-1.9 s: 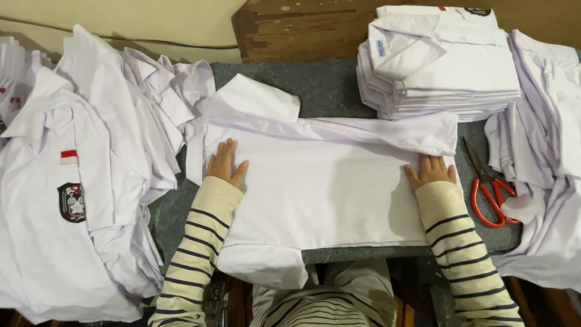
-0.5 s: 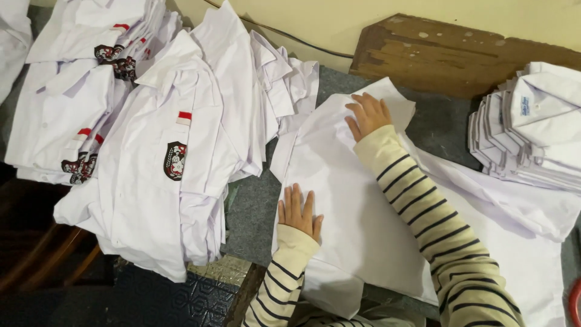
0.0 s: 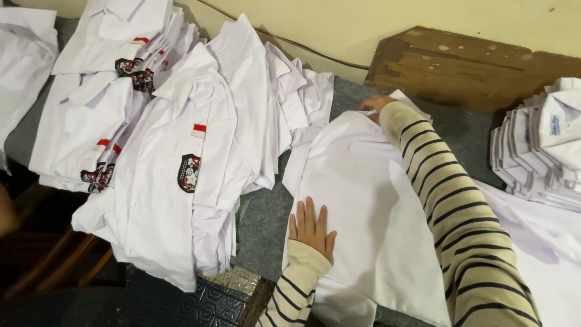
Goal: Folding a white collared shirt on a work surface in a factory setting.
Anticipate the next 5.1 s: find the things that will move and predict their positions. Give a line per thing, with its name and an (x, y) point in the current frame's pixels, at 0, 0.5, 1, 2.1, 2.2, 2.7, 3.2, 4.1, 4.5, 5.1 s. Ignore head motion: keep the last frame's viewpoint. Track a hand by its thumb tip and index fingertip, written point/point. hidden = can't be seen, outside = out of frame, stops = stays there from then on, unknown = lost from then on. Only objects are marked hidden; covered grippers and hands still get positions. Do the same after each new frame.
white collared short-sleeved shirt: (419, 227) (424, 223) (429, 228) (429, 232) (430, 233) (433, 233) (428, 232) (434, 228) (436, 229) (442, 229)
left hand: (334, 231)/(323, 205) (334, 233)/(325, 208) (318, 150)/(316, 141) (330, 111)/(323, 113) (330, 113)/(322, 112) (334, 108)/(323, 113) (330, 121)/(324, 111) (341, 161)/(338, 142) (340, 162)/(335, 147) (320, 233)/(310, 209)
right hand: (370, 115)/(360, 106) (367, 107)/(365, 90) (424, 189)/(431, 176) (394, 187)/(392, 171) (383, 174)/(379, 159) (378, 167)/(369, 151) (374, 167)/(365, 150) (339, 134)/(330, 119) (335, 133)/(334, 112) (333, 130)/(331, 112)

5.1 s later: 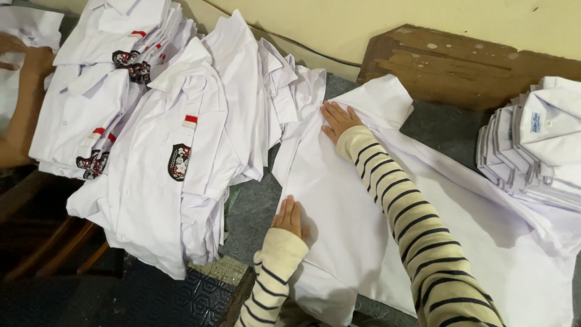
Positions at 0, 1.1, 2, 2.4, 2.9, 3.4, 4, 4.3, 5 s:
white collared short-sleeved shirt: (425, 225) (423, 223) (419, 225) (412, 221) (420, 221) (419, 220) stops
left hand: (306, 227)/(297, 202) (300, 233)/(288, 214) (277, 210)/(274, 214) (284, 194)/(277, 197) (286, 193)/(279, 199) (285, 192)/(278, 197) (285, 193)/(279, 198) (285, 194)/(280, 198) (281, 205)/(274, 209)
right hand: (322, 127)/(321, 109) (323, 125)/(322, 107) (325, 126)/(321, 110) (307, 134)/(304, 128) (301, 128)/(305, 126) (300, 133)/(304, 128) (300, 131)/(306, 122) (314, 126)/(316, 123) (317, 125)/(320, 106)

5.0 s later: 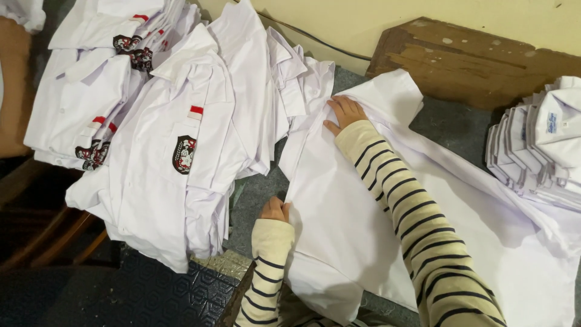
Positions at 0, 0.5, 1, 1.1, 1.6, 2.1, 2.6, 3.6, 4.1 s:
white collared short-sleeved shirt: (425, 220) (424, 221) (419, 219) (414, 215) (414, 220) (412, 222) (421, 223) (416, 224) (413, 221)
left hand: (287, 204)/(280, 208) (310, 187)/(294, 164) (301, 196)/(293, 173) (315, 204)/(310, 180) (326, 216)/(320, 189) (325, 218)/(319, 191) (325, 216)/(318, 190) (329, 182)/(340, 170) (369, 189)/(377, 176)
right hand: (324, 122)/(328, 103) (294, 161)/(286, 145) (308, 149)/(307, 133) (316, 168)/(320, 146) (385, 241)/(402, 217) (516, 287)/(550, 281) (358, 260)/(359, 231) (453, 239)/(445, 216) (418, 212)/(412, 194)

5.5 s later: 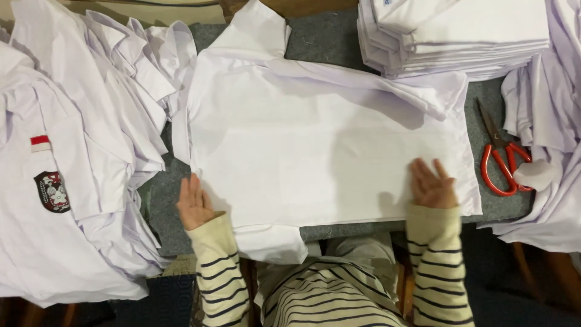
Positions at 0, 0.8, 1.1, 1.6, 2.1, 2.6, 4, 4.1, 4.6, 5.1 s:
left hand: (180, 204)/(190, 180) (176, 201)/(187, 179) (174, 202)/(186, 180) (176, 201)/(187, 178) (181, 199)/(189, 178) (182, 200)/(189, 178) (199, 227)/(196, 227) (202, 227)/(198, 227) (201, 226)/(194, 228) (197, 228)/(181, 228)
right hand: (453, 180)/(431, 161) (343, 207)/(333, 184) (422, 170)/(409, 169) (403, 162)/(401, 141) (373, 126)/(366, 122) (469, 136)/(462, 123) (484, 208)/(482, 211) (479, 207)/(480, 211) (480, 203)/(490, 206) (483, 215)/(494, 207)

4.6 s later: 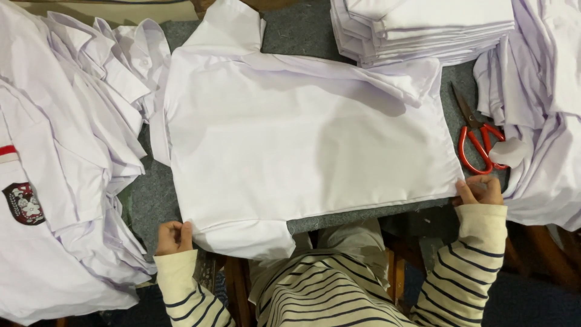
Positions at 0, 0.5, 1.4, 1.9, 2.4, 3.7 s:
white collared short-sleeved shirt: (309, 141) (308, 143) (306, 161) (305, 159) (305, 148) (311, 139)
left hand: (186, 224)/(179, 227) (182, 227)/(166, 228) (182, 255)/(182, 236) (173, 240)/(181, 233) (167, 202)/(170, 199) (182, 190)/(178, 189)
right hand: (459, 180)/(469, 182) (463, 191)/(473, 183) (471, 226)/(469, 207) (471, 206)/(472, 198) (464, 154)/(471, 157) (455, 143)/(462, 148)

